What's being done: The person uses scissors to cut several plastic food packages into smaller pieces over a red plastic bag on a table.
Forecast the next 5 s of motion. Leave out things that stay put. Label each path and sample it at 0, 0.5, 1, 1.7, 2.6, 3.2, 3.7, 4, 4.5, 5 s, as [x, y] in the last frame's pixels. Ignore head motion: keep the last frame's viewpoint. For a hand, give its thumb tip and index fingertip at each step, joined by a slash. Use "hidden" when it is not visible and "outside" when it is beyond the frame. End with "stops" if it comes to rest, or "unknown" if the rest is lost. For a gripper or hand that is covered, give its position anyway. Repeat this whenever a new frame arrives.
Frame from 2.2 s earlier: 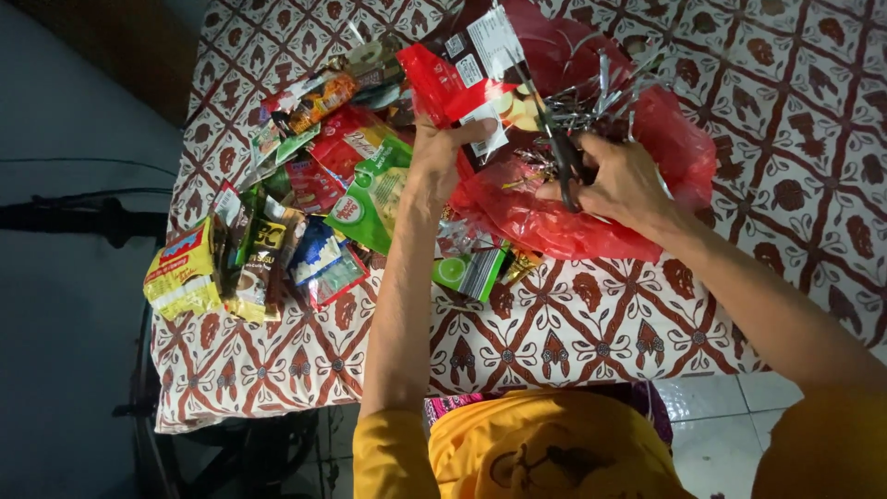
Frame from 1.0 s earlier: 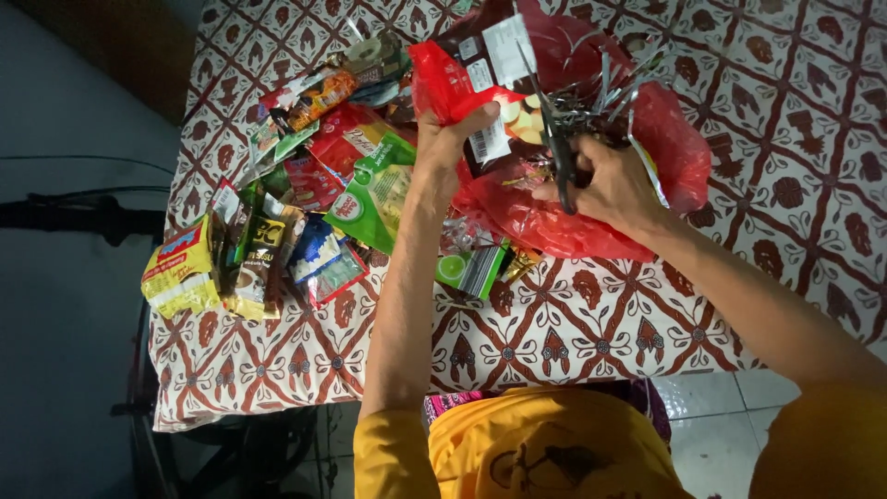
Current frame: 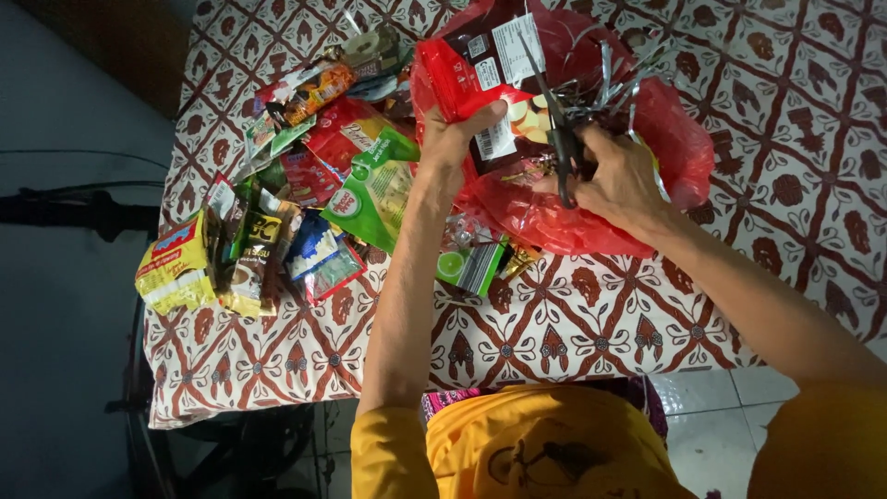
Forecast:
black-handled scissors: [556, 125] [559, 128] [554, 124] [564, 121] [573, 115] [580, 110] [587, 107] stops
red and dark brown snack package: [486, 89] [491, 91] [489, 90] [506, 98] [516, 106] [526, 108] stops
left hand: [504, 107]/[491, 113] [506, 110]/[495, 109] [507, 109]/[491, 99] [518, 121]/[504, 107] [529, 125]/[515, 108] [539, 131]/[525, 110] [540, 134]/[528, 112] [535, 135]/[524, 113] [537, 140]/[527, 112] [530, 140]/[520, 112]
right hand: [542, 184]/[574, 159] [544, 184]/[569, 142] [545, 181]/[567, 149] [555, 173]/[575, 151] [538, 173]/[577, 149] [554, 168]/[579, 144] [554, 161]/[582, 139] [544, 165]/[572, 143] [546, 158]/[578, 145] [556, 157]/[588, 152]

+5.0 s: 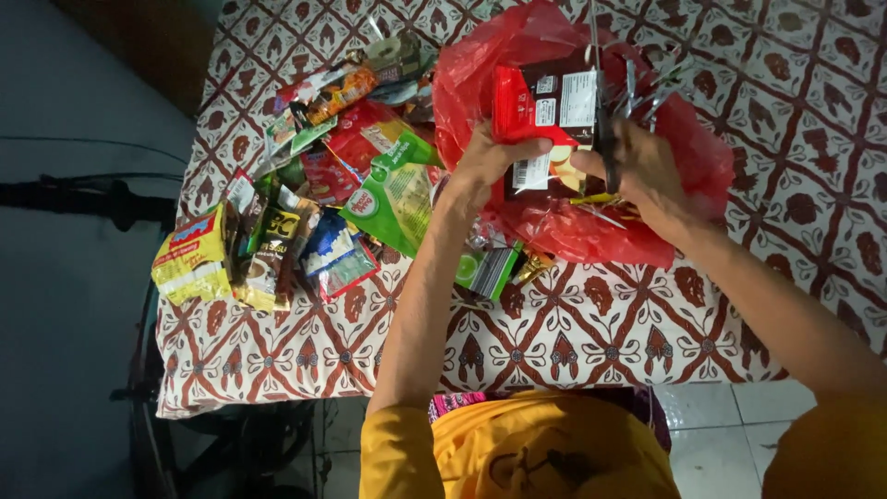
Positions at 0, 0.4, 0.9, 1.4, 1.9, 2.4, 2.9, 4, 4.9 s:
black-handled scissors: [603, 114] [604, 123] [611, 123] [609, 127] [609, 128] [584, 144] [556, 152] [569, 145] [568, 146]
red and dark brown snack package: [547, 121] [550, 126] [557, 130] [548, 131] [553, 130] [495, 91] [446, 73] [466, 78] [472, 71]
left hand: [548, 148]/[539, 121] [548, 151]/[536, 121] [562, 157]/[553, 132] [531, 153]/[524, 128] [553, 153]/[544, 140] [503, 115]/[492, 98] [463, 89]/[439, 85] [481, 94]/[465, 86] [501, 110]/[485, 89]
right hand: [573, 167]/[604, 163] [560, 173]/[591, 162] [572, 172]/[608, 163] [576, 177]/[610, 166] [578, 168]/[602, 160] [561, 192]/[577, 158] [548, 211]/[585, 185] [555, 202]/[591, 184] [552, 203]/[595, 186]

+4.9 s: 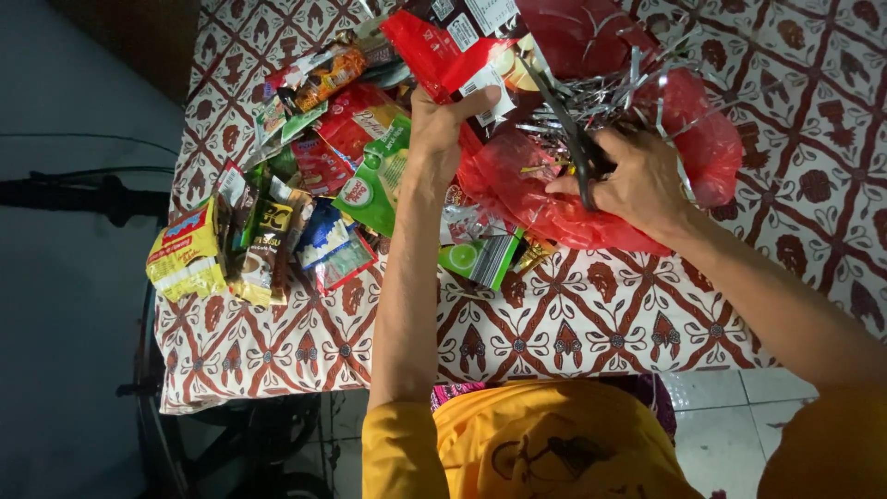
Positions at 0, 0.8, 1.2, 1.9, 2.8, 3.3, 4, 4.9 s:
black-handled scissors: [568, 128] [571, 128] [570, 126] [575, 126] [580, 124] [587, 120] stops
red and dark brown snack package: [466, 50] [474, 57] [475, 57] [483, 60] [500, 66] [509, 74] [520, 79] [524, 79]
left hand: [497, 91]/[480, 69] [507, 94]/[488, 70] [506, 95]/[489, 74] [514, 100]/[482, 62] [522, 107]/[501, 98] [530, 112]/[507, 113] [536, 118]/[495, 93] [538, 118]/[489, 92]
right hand: [553, 188]/[598, 169] [555, 187]/[598, 170] [555, 188]/[599, 171] [558, 186]/[598, 169] [563, 186]/[594, 168] [564, 172]/[589, 154] stops

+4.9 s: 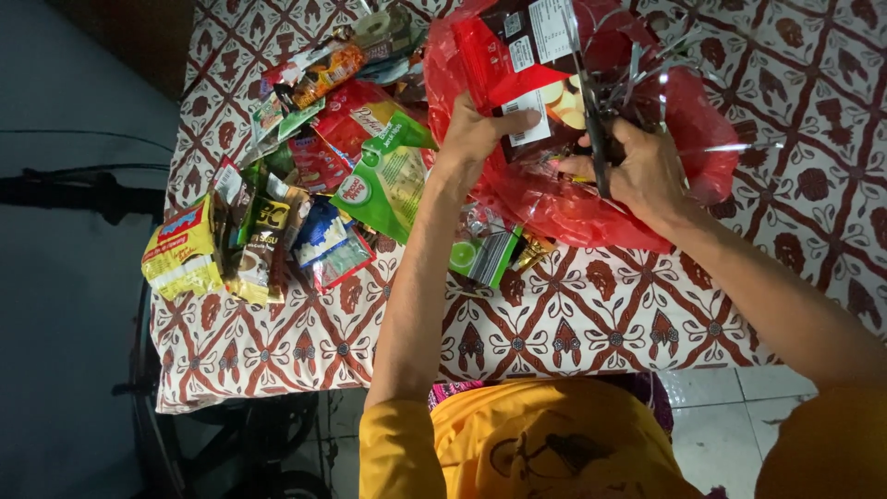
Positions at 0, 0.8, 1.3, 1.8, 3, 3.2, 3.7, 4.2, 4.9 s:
black-handled scissors: [590, 114] [594, 114] [606, 111] [603, 107] [619, 105] [616, 103] [622, 104] [616, 101] [573, 125]
red and dark brown snack package: [524, 76] [535, 83] [550, 89] [546, 89] [563, 99] [560, 99] [568, 107] [563, 104] [469, 52]
left hand: [538, 116]/[489, 89] [543, 126]/[505, 90] [553, 134]/[510, 97] [553, 131]/[542, 100] [563, 149]/[558, 118] [558, 150]/[533, 115] [569, 167]/[563, 122] [553, 162]/[547, 120] [499, 95]/[481, 75]
right hand: [568, 169]/[587, 148] [567, 162]/[594, 158] [576, 156]/[601, 148] [576, 159]/[596, 155] [594, 142]/[612, 145] [586, 144]/[605, 143] [579, 153]/[613, 147] [575, 144]/[608, 148] [557, 184]/[581, 153]

